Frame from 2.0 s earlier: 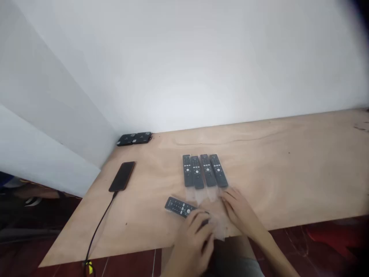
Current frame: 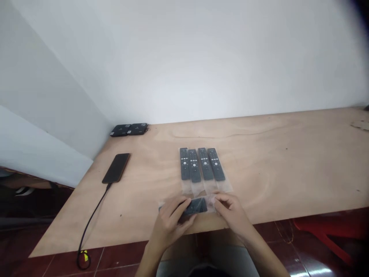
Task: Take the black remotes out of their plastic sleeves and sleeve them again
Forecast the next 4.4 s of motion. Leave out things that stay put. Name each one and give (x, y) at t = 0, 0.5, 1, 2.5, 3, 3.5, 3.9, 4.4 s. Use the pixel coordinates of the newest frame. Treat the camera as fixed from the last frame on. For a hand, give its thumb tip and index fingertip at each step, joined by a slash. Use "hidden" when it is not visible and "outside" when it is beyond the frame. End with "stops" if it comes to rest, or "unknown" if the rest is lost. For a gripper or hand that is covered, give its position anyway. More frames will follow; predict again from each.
black remote: (189, 206) (189, 206) (189, 206) (193, 209) (220, 202) (218, 205) (194, 208) (179, 188)
clear plastic sleeve: (195, 205) (194, 205) (194, 206) (193, 208) (183, 203) (165, 206) (156, 199) (158, 190)
left hand: (190, 212)/(192, 201) (190, 212)/(192, 201) (190, 212)/(191, 201) (190, 216)/(192, 200) (174, 214)/(175, 194) (150, 194)/(163, 190) (159, 195)/(162, 191) (162, 202)/(162, 204)
right hand: (211, 198)/(211, 211) (210, 204)/(210, 210) (208, 204)/(206, 208) (211, 204)/(210, 210) (239, 197)/(238, 203) (235, 203)/(230, 198) (208, 211)/(207, 211) (185, 200)/(185, 196)

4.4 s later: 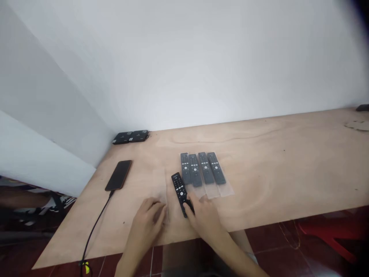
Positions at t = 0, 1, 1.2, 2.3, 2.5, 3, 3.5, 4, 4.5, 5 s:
black remote: (182, 193) (177, 173) stops
black remote: (186, 168) (186, 168) (186, 168) (207, 214) (198, 211) (191, 211) (191, 220) (194, 218) (196, 219) (196, 216)
clear plastic sleeve: (161, 195) (162, 173) (160, 176) stops
clear plastic sleeve: (186, 174) (186, 174) (186, 174) (213, 213) (206, 209) (199, 208) (200, 216) (201, 215) (201, 217) (201, 214)
left hand: (165, 208)/(165, 209) (164, 191)/(166, 182) (164, 193)/(167, 183) (205, 226)/(208, 203) (195, 220)/(196, 199) (186, 219)/(188, 204) (183, 228)/(186, 215) (187, 227)/(191, 215) (191, 227)/(195, 216) (190, 224)/(196, 213)
right hand: (187, 204)/(187, 201) (175, 210)/(173, 189) (178, 205)/(178, 185) (226, 219)/(216, 204) (228, 209)/(222, 191) (221, 203)/(219, 203) (224, 207)/(220, 219) (219, 211)/(212, 208) (214, 217)/(217, 218) (217, 213)/(213, 208)

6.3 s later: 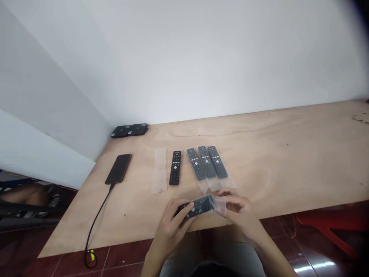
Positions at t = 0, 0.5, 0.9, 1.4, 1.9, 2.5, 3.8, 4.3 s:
black remote: (196, 207) (196, 207) (196, 208) (197, 211) (203, 206) (226, 198) (195, 202) (192, 187)
clear plastic sleeve: (201, 205) (201, 205) (201, 207) (201, 209) (200, 206) (184, 206) (159, 220) (152, 227)
left hand: (190, 216)/(195, 204) (190, 216)/(195, 205) (191, 216)/(195, 205) (192, 219)/(197, 208) (185, 215)/(189, 204) (169, 218)/(172, 208) (137, 210)/(134, 205) (135, 200)/(134, 193)
right hand: (217, 209)/(216, 204) (217, 206)/(217, 208) (217, 205)/(215, 206) (213, 209)/(211, 210) (223, 203)/(221, 207) (245, 195)/(243, 188) (205, 205)/(203, 207) (201, 193)/(199, 190)

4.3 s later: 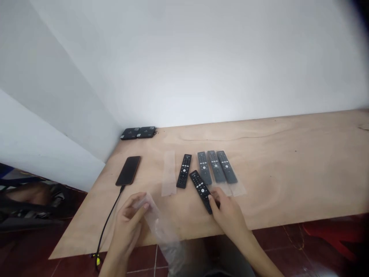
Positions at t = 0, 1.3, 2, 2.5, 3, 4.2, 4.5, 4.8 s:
black remote: (202, 191) (196, 171) (197, 171) (195, 172) (199, 172) stops
black remote: (204, 167) (204, 167) (204, 167) (207, 165) (212, 165) (233, 203) (231, 208) (216, 215)
clear plastic sleeve: (163, 231) (167, 173) stops
clear plastic sleeve: (205, 173) (205, 173) (205, 173) (209, 168) (214, 168) (238, 206) (236, 209) (223, 213)
left hand: (148, 202)/(145, 195) (177, 166)/(173, 155) (176, 162)/(170, 151) (202, 191)/(197, 173) (206, 189)/(199, 171) (202, 191)/(202, 174) (215, 213)/(224, 204) (214, 223)/(216, 209)
right hand: (212, 197)/(209, 194) (187, 196)/(183, 184) (192, 195)/(186, 182) (211, 188)/(205, 177) (213, 185)/(208, 178) (247, 216)/(240, 194) (245, 218)/(235, 193) (238, 218)/(228, 195)

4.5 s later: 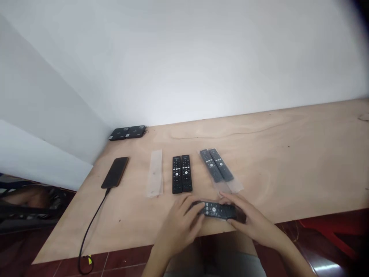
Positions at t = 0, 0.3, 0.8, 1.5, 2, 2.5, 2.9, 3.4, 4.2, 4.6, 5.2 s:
black remote: (214, 210) (200, 217) (192, 213) (193, 214) (195, 215) (196, 217) (220, 207) (227, 195) (197, 171) stops
clear plastic sleeve: (220, 211) (207, 215) (199, 210) (200, 212) (200, 214) (200, 216) (194, 214) (181, 212) (184, 218) (179, 217) (184, 221)
left hand: (198, 215)/(207, 206) (199, 225)/(201, 211) (188, 220)/(191, 206) (188, 221)/(192, 205) (190, 223)/(194, 210) (190, 224)/(195, 210) (183, 223)/(187, 204) (167, 223)/(171, 213) (169, 223)/(169, 222) (170, 221)/(169, 220) (165, 218)/(161, 216)
right hand: (230, 219)/(221, 194) (222, 219)/(214, 195) (222, 210)/(222, 213) (226, 204)/(220, 209) (212, 211)/(214, 219) (209, 213)/(213, 216) (237, 199)/(239, 200) (239, 202)/(241, 201) (202, 180)/(203, 173) (190, 217)/(189, 220) (207, 219)/(198, 204)

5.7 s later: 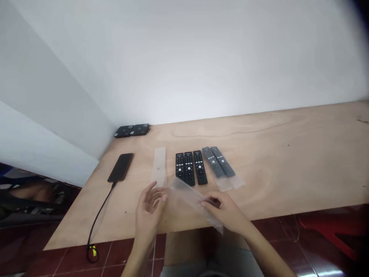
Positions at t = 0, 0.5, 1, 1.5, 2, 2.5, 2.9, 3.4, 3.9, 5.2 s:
black remote in plastic sleeve: (213, 162) (213, 162) (213, 162) (213, 162) (213, 162) (213, 162) (212, 161) (229, 190) (213, 208) (193, 204)
clear plastic sleeve: (195, 203) (167, 185) (156, 168) (158, 167) (162, 165) (160, 169) stops
left hand: (165, 195)/(156, 183) (164, 180)/(156, 171) (156, 158)/(150, 152) (169, 165)/(162, 156) (170, 165)/(168, 154) (188, 188)/(191, 178) (191, 189)/(193, 179) (191, 189)/(194, 180) (204, 213)/(204, 196) (189, 212)/(187, 200)
right hand: (202, 202)/(204, 210) (203, 195)/(200, 197) (207, 200)/(201, 198) (206, 201)/(200, 201) (206, 201)/(201, 202) (202, 197)/(196, 183) (211, 188)/(211, 171) (237, 202)/(230, 194) (224, 217)/(211, 207) (221, 197)/(214, 200)

